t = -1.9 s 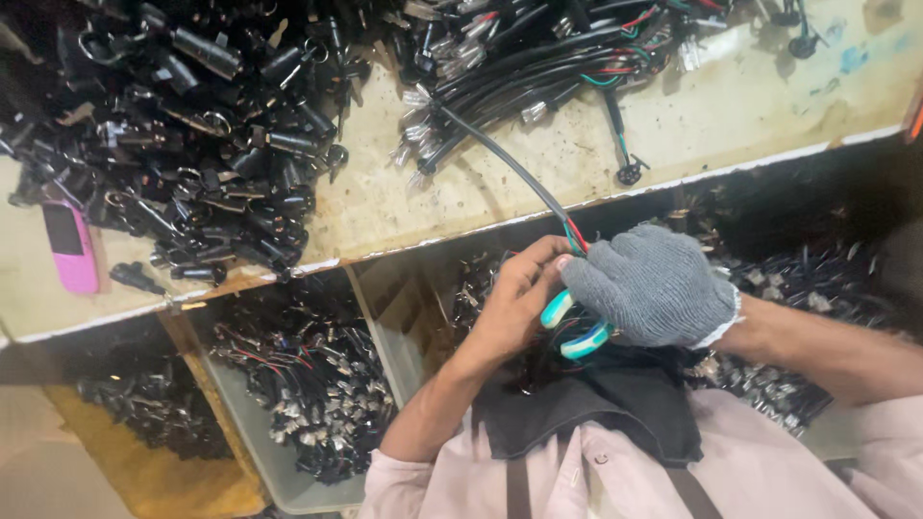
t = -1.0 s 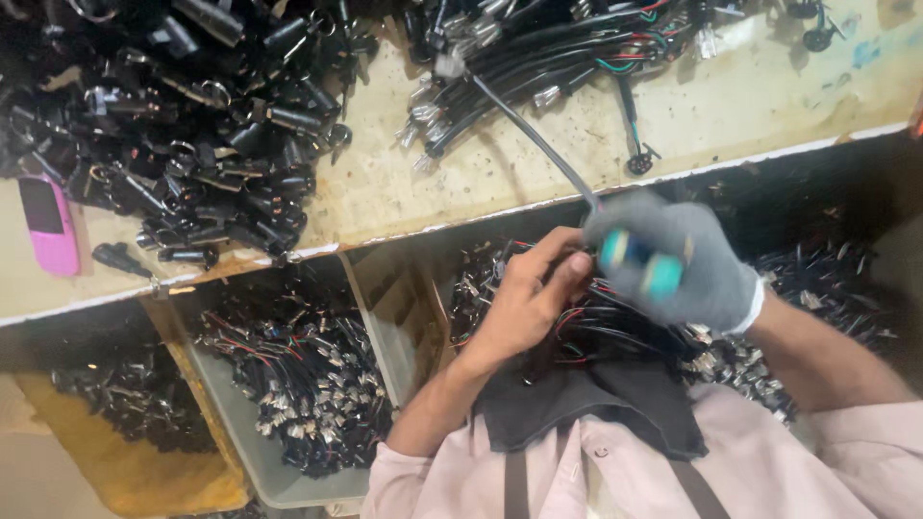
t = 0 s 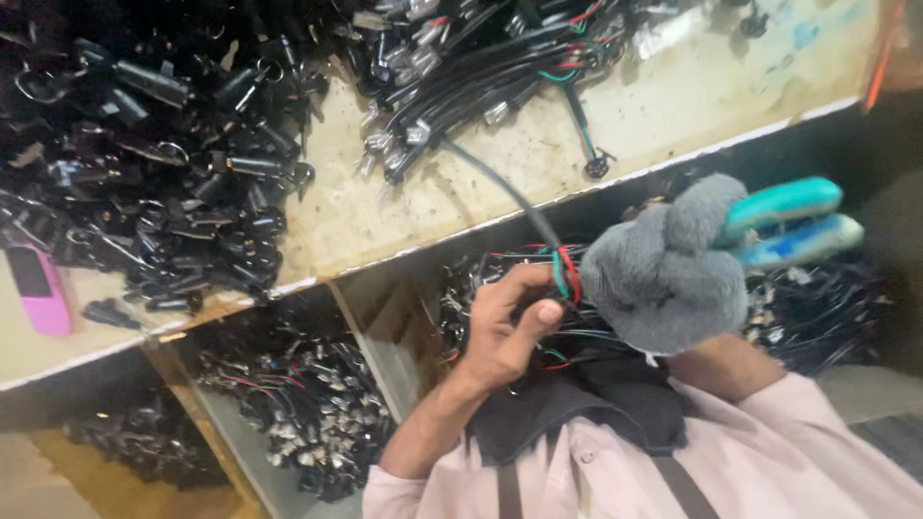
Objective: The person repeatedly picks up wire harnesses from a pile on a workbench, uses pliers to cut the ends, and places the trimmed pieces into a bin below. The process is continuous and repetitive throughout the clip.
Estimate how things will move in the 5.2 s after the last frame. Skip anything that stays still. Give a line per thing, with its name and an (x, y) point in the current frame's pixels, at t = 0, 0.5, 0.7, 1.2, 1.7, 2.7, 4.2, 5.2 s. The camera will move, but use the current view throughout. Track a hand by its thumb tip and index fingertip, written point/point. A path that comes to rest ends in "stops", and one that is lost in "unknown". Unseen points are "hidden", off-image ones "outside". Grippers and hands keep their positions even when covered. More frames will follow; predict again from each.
teal-handled pliers: (779, 226) (628, 129) (619, 186) (635, 149) (702, 309) (604, 58) (784, 229) (527, 205)
black wire harness: hidden (517, 81) (515, 120) (527, 101) (527, 179) (611, 348) hidden hidden
black wire harness: hidden hidden hidden hidden (485, 95) (476, 85) (513, 186) hidden
black wire harness: hidden hidden hidden hidden hidden hidden (430, 126) (446, 164)
black ignition lock barrel: hidden hidden hidden (301, 92) (512, 274) hidden hidden hidden
left hand: (564, 304)/(574, 269) (449, 215)/(451, 182) (370, 58)/(331, 1) (332, 94)/(297, 68) (529, 276)/(537, 236) (518, 303)/(527, 252) (512, 270)/(540, 269) (286, 103)/(282, 79)
right hand: (633, 256)/(644, 224) (603, 108)/(609, 85) (609, 181)/(619, 155) (625, 159)/(631, 115) (585, 297)/(589, 287) (638, 52)/(624, 28) (583, 270)/(606, 276) (565, 196)/(550, 177)

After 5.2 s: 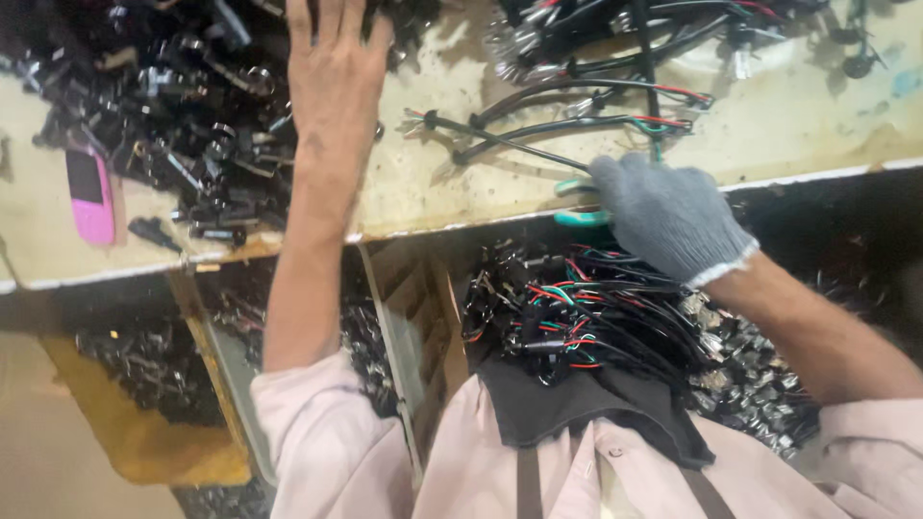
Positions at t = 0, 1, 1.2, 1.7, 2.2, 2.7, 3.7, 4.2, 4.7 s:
teal-handled pliers: (584, 203) (663, 213) (867, 251) (712, 124) (658, 197) (612, 331) (663, 116) (651, 186) (748, 289)
black wire harness: (519, 147) (538, 154) (531, 179) (649, 372) hidden hidden hidden hidden hidden
black wire harness: (584, 84) (584, 84) (584, 84) (584, 84) (583, 101) (537, 171) hidden hidden hidden
black wire harness: (570, 125) (570, 125) (570, 125) (570, 125) (570, 125) (570, 125) (561, 124) (579, 107) (599, 140)
black ignition lock barrel: hidden hidden hidden hidden (426, 126) (575, 260) hidden hidden hidden
black ignition lock barrel: hidden hidden hidden hidden hidden hidden hidden outside (580, 249)
left hand: (367, 58)/(368, 33) (589, 281)/(587, 234) (594, 301)/(594, 265) (556, 336)/(584, 267) (468, 139)/(431, 116) (602, 273)/(609, 235) (520, 230)/(521, 206) outside (588, 263)/(601, 227)
right hand: (624, 201)/(614, 180) (601, 252)/(601, 247) (644, 278)/(647, 261) (708, 141)/(700, 107) (661, 219)/(685, 181) (626, 283)/(627, 271) (668, 121)/(680, 89) (674, 203)/(676, 172) (664, 247)/(666, 235)

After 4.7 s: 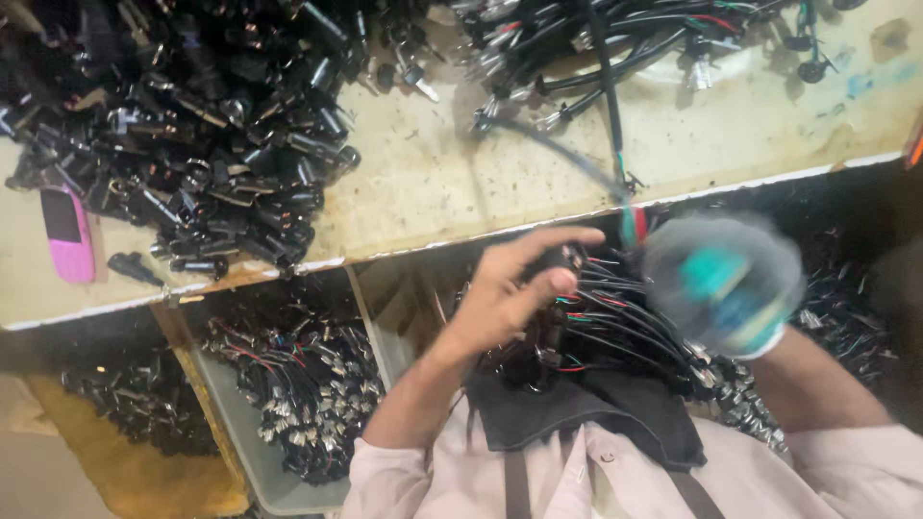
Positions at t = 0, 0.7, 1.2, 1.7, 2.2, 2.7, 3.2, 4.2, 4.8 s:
teal-handled pliers: (725, 293) (787, 203) (730, 151) (644, 182) (649, 195) (609, 332) (793, 180) hidden hidden
black wire harness: (570, 156) (516, 208) (633, 299) hidden hidden hidden hidden hidden hidden
black wire harness: (607, 84) (607, 84) (607, 84) (606, 65) (609, 78) (575, 136) (560, 205) hidden hidden
bundle of wired ignition switches: hidden hidden hidden (581, 330) (581, 330) (581, 330) (581, 330) (579, 305) (564, 307)
black ignition lock barrel: (560, 262) (557, 307) hidden hidden hidden hidden hidden hidden hidden
black ignition lock barrel: hidden hidden hidden hidden (557, 231) (567, 268) (571, 309) hidden hidden
left hand: (568, 275)/(579, 239) (587, 319)/(583, 280) (559, 318)/(584, 243) outside (556, 251)/(558, 213) (595, 273)/(600, 241) (607, 321)/(602, 258) (614, 306)/(627, 261) (650, 277)/(651, 239)
right hand: (642, 255)/(643, 243) (686, 241)/(696, 250) (642, 186)/(647, 173) (629, 180)/(644, 153) (651, 187)/(661, 169) (614, 299)/(602, 286) (667, 232)/(650, 194) (621, 243)/(615, 231) (574, 299)/(567, 262)

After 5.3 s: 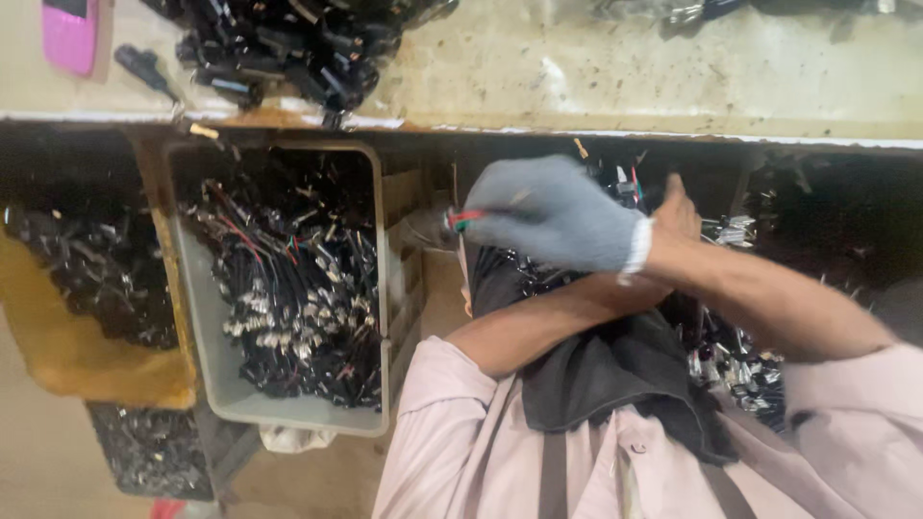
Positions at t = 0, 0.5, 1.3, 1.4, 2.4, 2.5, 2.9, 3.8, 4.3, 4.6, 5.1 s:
bundle of wired ignition switches: (620, 259) (654, 272) (668, 262) (667, 254) (278, 344) (264, 371) (306, 351) (308, 244) stops
left hand: (700, 243)/(697, 211) (663, 377)/(690, 368) (675, 246)/(695, 222) (675, 250)/(707, 214) (327, 340)/(255, 304) (327, 341)/(257, 320) (359, 322)/(288, 317) (421, 199)/(369, 158) (671, 131)/(701, 109) (832, 24)/outside (689, 4)/outside
right hand: (485, 225)/(483, 213) (646, 253)/(644, 213) (654, 317)/(691, 286) (646, 287)/(674, 263) (312, 378)/(310, 360) (343, 380)/(333, 363) (510, 195)/(502, 185) (725, 155)/(717, 96) outside outside outside

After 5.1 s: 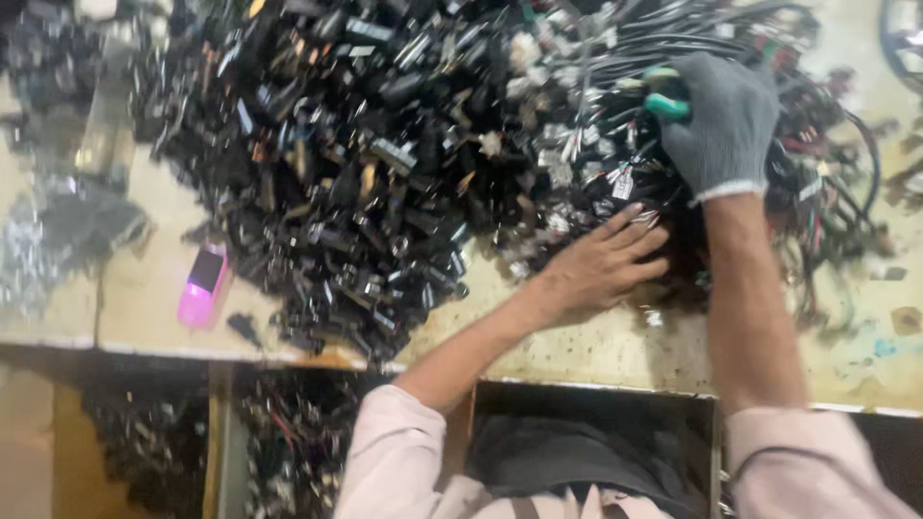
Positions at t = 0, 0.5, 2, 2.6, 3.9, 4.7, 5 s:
teal-handled pliers: (666, 92) hidden (628, 377) (640, 451) (664, 332) (619, 383) (619, 349)
black wire harness: hidden hidden (597, 313) (547, 356) hidden hidden hidden
black ignition lock barrel: hidden hidden (575, 392) (583, 425) hidden hidden hidden
black ignition lock barrel: hidden hidden hidden hidden hidden (526, 409) (572, 408)
left hand: (634, 293)/(659, 262) (590, 318)/(610, 290) (574, 405)/(584, 401) (602, 423)/(608, 400) (457, 279)/(475, 263) (544, 407)/(547, 405) (574, 421)/(585, 404)

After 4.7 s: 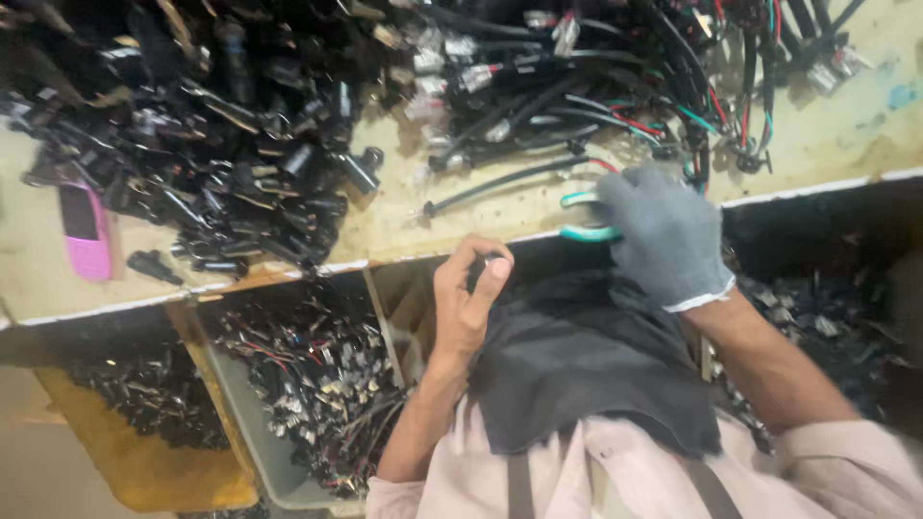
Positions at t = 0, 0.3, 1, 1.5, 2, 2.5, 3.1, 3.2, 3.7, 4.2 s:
teal-handled pliers: (590, 216) (586, 179) (763, 286) (665, 265) (606, 197) (847, 270) (639, 181) (608, 245) (700, 218) (620, 259)
black wire harness: (512, 179) (509, 173) (478, 263) (526, 199) (506, 181) (484, 252) hidden hidden hidden hidden
black wire harness: hidden hidden hidden hidden hidden hidden hidden (556, 132) (588, 170) (540, 190)
black ignition lock barrel: (483, 268) (534, 254) (550, 307) (589, 246) (558, 257) (563, 285) hidden hidden hidden hidden
black ignition lock barrel: (358, 173) (358, 173) (358, 173) (358, 173) (358, 173) (358, 173) (358, 173) (388, 188) (551, 270) (555, 288)
left hand: (502, 261)/(508, 258) (538, 268)/(549, 246) (574, 302)/(575, 277) (615, 248)/(614, 208) (563, 254)/(578, 240) (575, 290)/(581, 270) (460, 257)/(480, 227) (379, 206)/(389, 175) (543, 281)/(568, 252) (568, 289)/(567, 265)
right hand: (612, 207)/(614, 188) (609, 179)/(614, 156) (645, 284)/(649, 288) (650, 215)/(661, 210) (610, 202)/(616, 176) (688, 271)/(678, 289) (616, 194)/(652, 172) (602, 222)/(623, 204) (625, 243)/(624, 227) (581, 298)/(578, 278)

